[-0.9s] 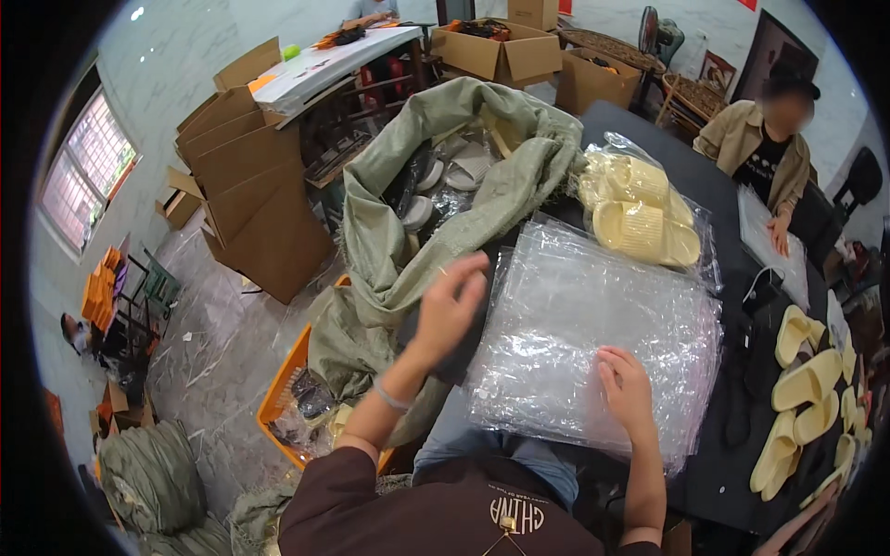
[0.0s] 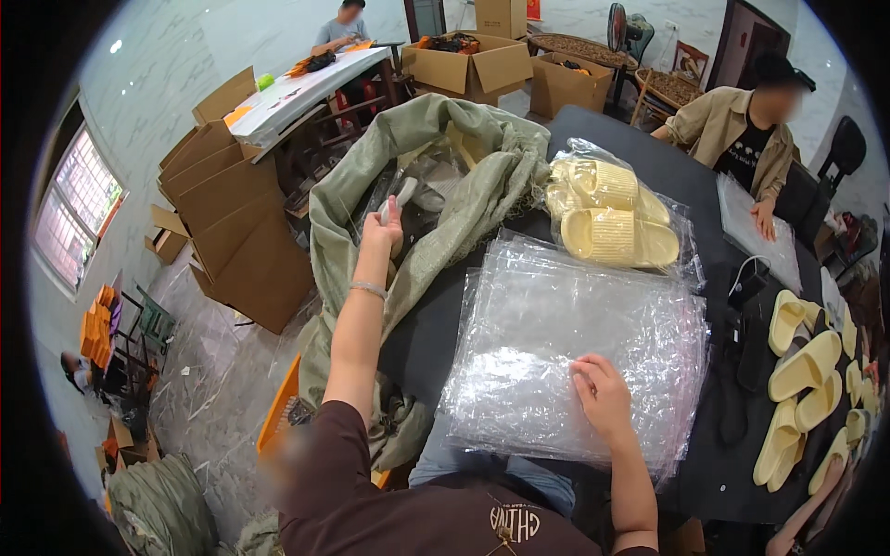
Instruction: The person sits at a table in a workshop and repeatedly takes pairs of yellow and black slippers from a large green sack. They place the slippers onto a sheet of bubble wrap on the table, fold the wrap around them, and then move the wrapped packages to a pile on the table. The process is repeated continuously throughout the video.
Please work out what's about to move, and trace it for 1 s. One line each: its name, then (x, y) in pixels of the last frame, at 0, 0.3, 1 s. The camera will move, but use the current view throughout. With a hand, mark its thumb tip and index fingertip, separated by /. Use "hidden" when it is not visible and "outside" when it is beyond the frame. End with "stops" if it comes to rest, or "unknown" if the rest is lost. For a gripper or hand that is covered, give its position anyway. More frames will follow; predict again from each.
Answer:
pair of white slippers in clear plastic: (396, 203) (406, 174) (571, 345)
left hand: (378, 210)/(391, 207) (391, 190)/(411, 177) (625, 505)/(638, 496)
right hand: (580, 380)/(579, 370) (578, 377)/(578, 368) (672, 374)/(677, 358)

